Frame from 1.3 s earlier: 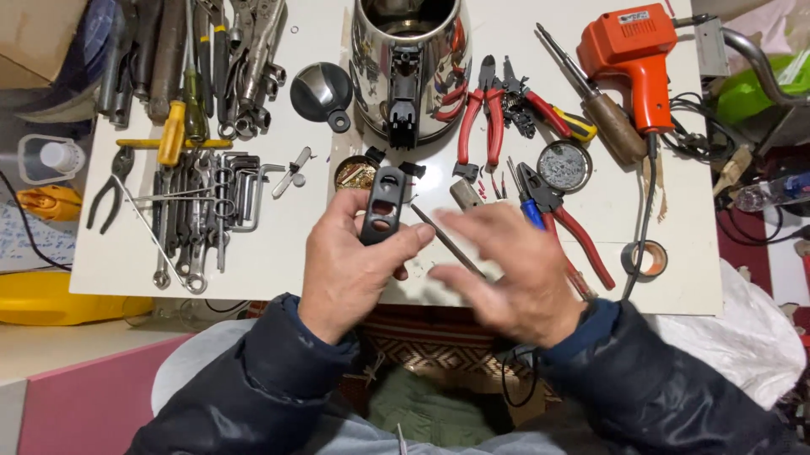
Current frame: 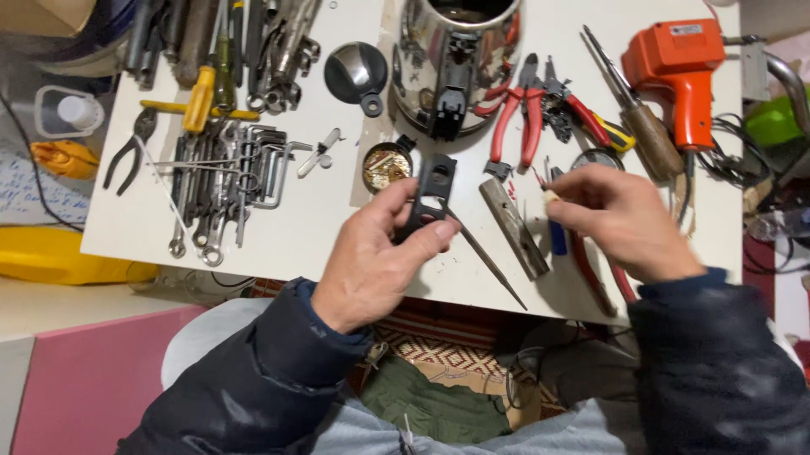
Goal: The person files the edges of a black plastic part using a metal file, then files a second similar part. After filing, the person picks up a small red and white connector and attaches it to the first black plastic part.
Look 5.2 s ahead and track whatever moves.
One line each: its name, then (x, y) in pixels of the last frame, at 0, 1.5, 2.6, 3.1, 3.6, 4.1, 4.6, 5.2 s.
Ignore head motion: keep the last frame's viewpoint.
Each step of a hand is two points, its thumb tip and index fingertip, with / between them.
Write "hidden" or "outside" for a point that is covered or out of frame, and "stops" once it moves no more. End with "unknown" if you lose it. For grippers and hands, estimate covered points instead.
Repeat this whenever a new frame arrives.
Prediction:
black plastic kettle handle cover: (432, 197) (455, 239) (456, 231) (453, 234) (448, 236) (454, 226) (456, 229) (463, 211)
small red and white switch connector: (552, 200) (488, 249) (470, 243) (469, 243) (473, 247) (477, 247) (478, 250) (458, 215)
left hand: (447, 232)/(447, 193) (464, 263)/(473, 202) (467, 266)/(468, 207) (462, 265)/(465, 211) (472, 267)/(480, 210) (464, 260)/(478, 210) (463, 262)/(478, 216) (436, 219)/(455, 159)
right hand: (554, 213)/(550, 198) (505, 257)/(489, 237) (477, 261)/(476, 239) (479, 258)/(474, 232) (486, 254)/(481, 235) (478, 270)/(490, 241) (480, 267)/(492, 244) (469, 254)/(497, 208)

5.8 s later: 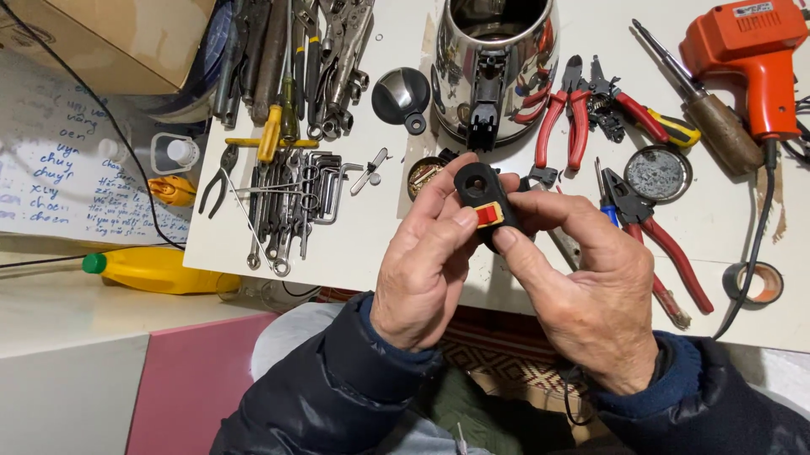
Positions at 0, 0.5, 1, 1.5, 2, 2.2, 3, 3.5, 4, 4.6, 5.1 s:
black plastic kettle handle cover: (491, 215) (515, 218) (527, 233) (537, 239) (544, 244) (539, 245) (540, 243) (538, 247) (540, 244) (532, 244) (504, 237)
small red and white switch connector: (489, 215) (501, 223) (511, 241) (520, 251) (510, 229) (505, 226) (505, 227) (506, 232) (511, 236) (516, 239) (521, 239)
left hand: (466, 221)/(478, 160) (482, 239)/(491, 187) (496, 260)/(498, 195) (513, 276)/(505, 209) (501, 246)/(511, 217) (495, 241)/(505, 220) (497, 238)/(501, 221) (500, 238)/(505, 228) (496, 236)/(508, 224) (501, 249)/(503, 225) (483, 259)/(494, 212)
right hand: (506, 247)/(511, 201) (524, 243)/(522, 211) (533, 258)/(526, 224) (542, 261)/(534, 234) (528, 279)/(530, 222) (523, 275)/(523, 226) (524, 274)/(519, 234) (519, 277)/(516, 237) (526, 275)/(519, 232) (525, 269)/(520, 228) (537, 267)/(537, 220)

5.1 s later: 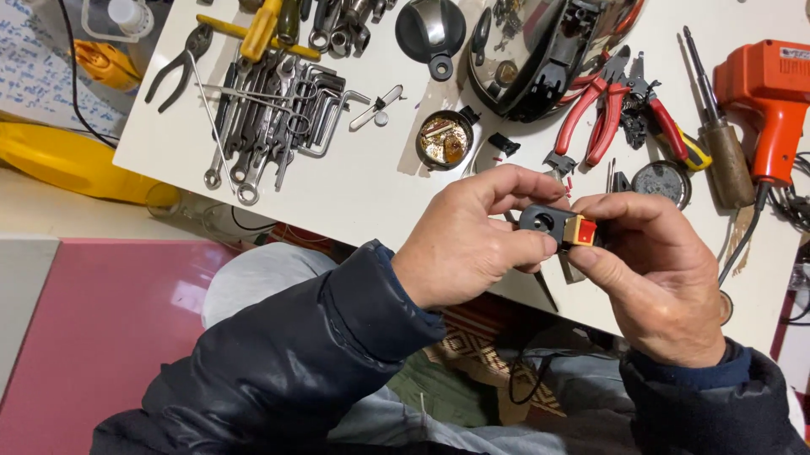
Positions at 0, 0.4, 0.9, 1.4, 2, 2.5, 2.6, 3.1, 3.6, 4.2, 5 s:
black plastic kettle handle cover: (559, 225) (553, 220) (552, 220) (550, 220) (556, 225) (566, 224) (567, 225) (578, 226) (617, 239) (619, 252) (620, 253)
small red and white switch connector: (581, 231) (577, 231) (579, 240) (571, 245) (571, 242) (583, 243) (586, 245) (572, 240) (588, 245) stops
left hand: (543, 247)/(562, 195) (545, 240)/(555, 193) (542, 242)/(550, 193) (542, 246)/(542, 194) (564, 262)/(568, 215) (568, 262)/(569, 211) (566, 263)/(570, 213) (568, 261)/(572, 222) (581, 266)/(586, 241) (577, 258)/(579, 240) (580, 257)/(589, 241)
right hand: (580, 263)/(595, 213) (571, 262)/(590, 219) (571, 269)/(584, 228) (562, 263)/(574, 235) (567, 277)/(582, 240) (574, 274)/(587, 236) (577, 277)/(592, 239) (563, 267)/(596, 202) (583, 268)/(612, 228) (588, 267)/(615, 227) (594, 272)/(611, 230)

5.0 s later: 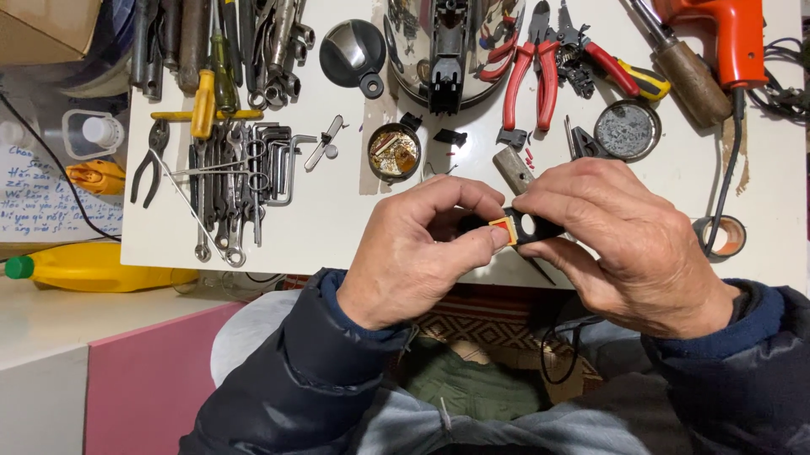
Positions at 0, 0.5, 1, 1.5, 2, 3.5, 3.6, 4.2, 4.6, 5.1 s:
black plastic kettle handle cover: (535, 226) (537, 228) (548, 222) (546, 228) (551, 217) (550, 216) (550, 216) (552, 219) (546, 216) (540, 212)
small red and white switch connector: (502, 230) (504, 233) (514, 224) (517, 222) (516, 218) (511, 220) (511, 220) (515, 225) (512, 223) (505, 217)
left hand: (496, 242)/(501, 223) (499, 238)/(503, 226) (502, 229)/(507, 215) (501, 225)/(510, 215) (498, 221)/(507, 212) (497, 224)/(505, 198) (496, 226)/(506, 199) (505, 233)/(507, 209) (505, 233)/(505, 214) (493, 223)/(496, 207)
right hand: (523, 251)/(519, 206) (530, 251)/(519, 210) (537, 253)/(526, 208) (539, 249)/(524, 212) (546, 248)/(539, 194) (536, 248)/(542, 191) (535, 249)/(541, 191) (537, 252)/(546, 191) (532, 248)/(538, 193) (535, 242)/(536, 176)

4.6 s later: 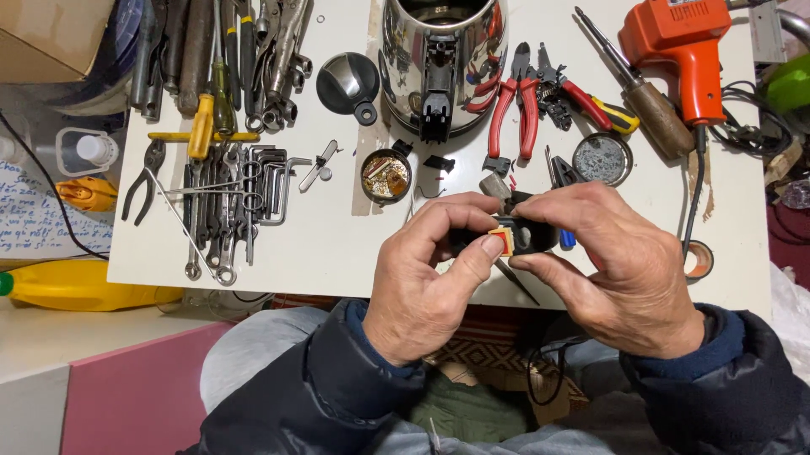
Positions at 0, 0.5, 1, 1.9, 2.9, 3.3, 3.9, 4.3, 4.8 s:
black plastic kettle handle cover: (533, 235) (527, 231) (525, 231) (488, 226) (512, 245) (515, 247) (541, 252) (544, 245) (507, 257)
small red and white switch connector: (501, 241) (495, 235) (495, 237) (516, 239) (582, 190) (573, 223) hidden hidden hidden
left hand: (495, 250)/(494, 233) (484, 241)/(486, 226) (488, 244)/(489, 230) (489, 259)/(487, 201) (454, 218)/(468, 193) (456, 222)/(465, 192) (451, 222)/(475, 217) (472, 229)/(476, 203) (467, 225)/(471, 212)
right hand: (521, 265)/(525, 213) (523, 259)/(523, 198) (522, 259)/(524, 202) (503, 263)/(509, 222) (583, 206)/(573, 179) (580, 239)/(544, 226) (556, 232)/(539, 252) (560, 214)/(542, 231) (522, 247)/(503, 258)

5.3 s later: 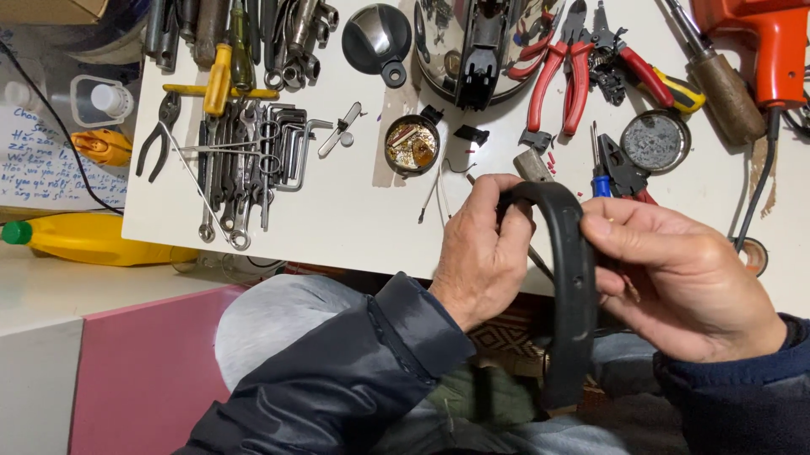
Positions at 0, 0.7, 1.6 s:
black plastic kettle handle cover: (570, 243) (619, 225) (629, 230)
left hand: (519, 212)/(523, 191) (517, 219)/(528, 194) (509, 240)/(525, 207)
right hand: (597, 230)/(559, 230) (622, 195)/(626, 223) (618, 190)/(599, 212)

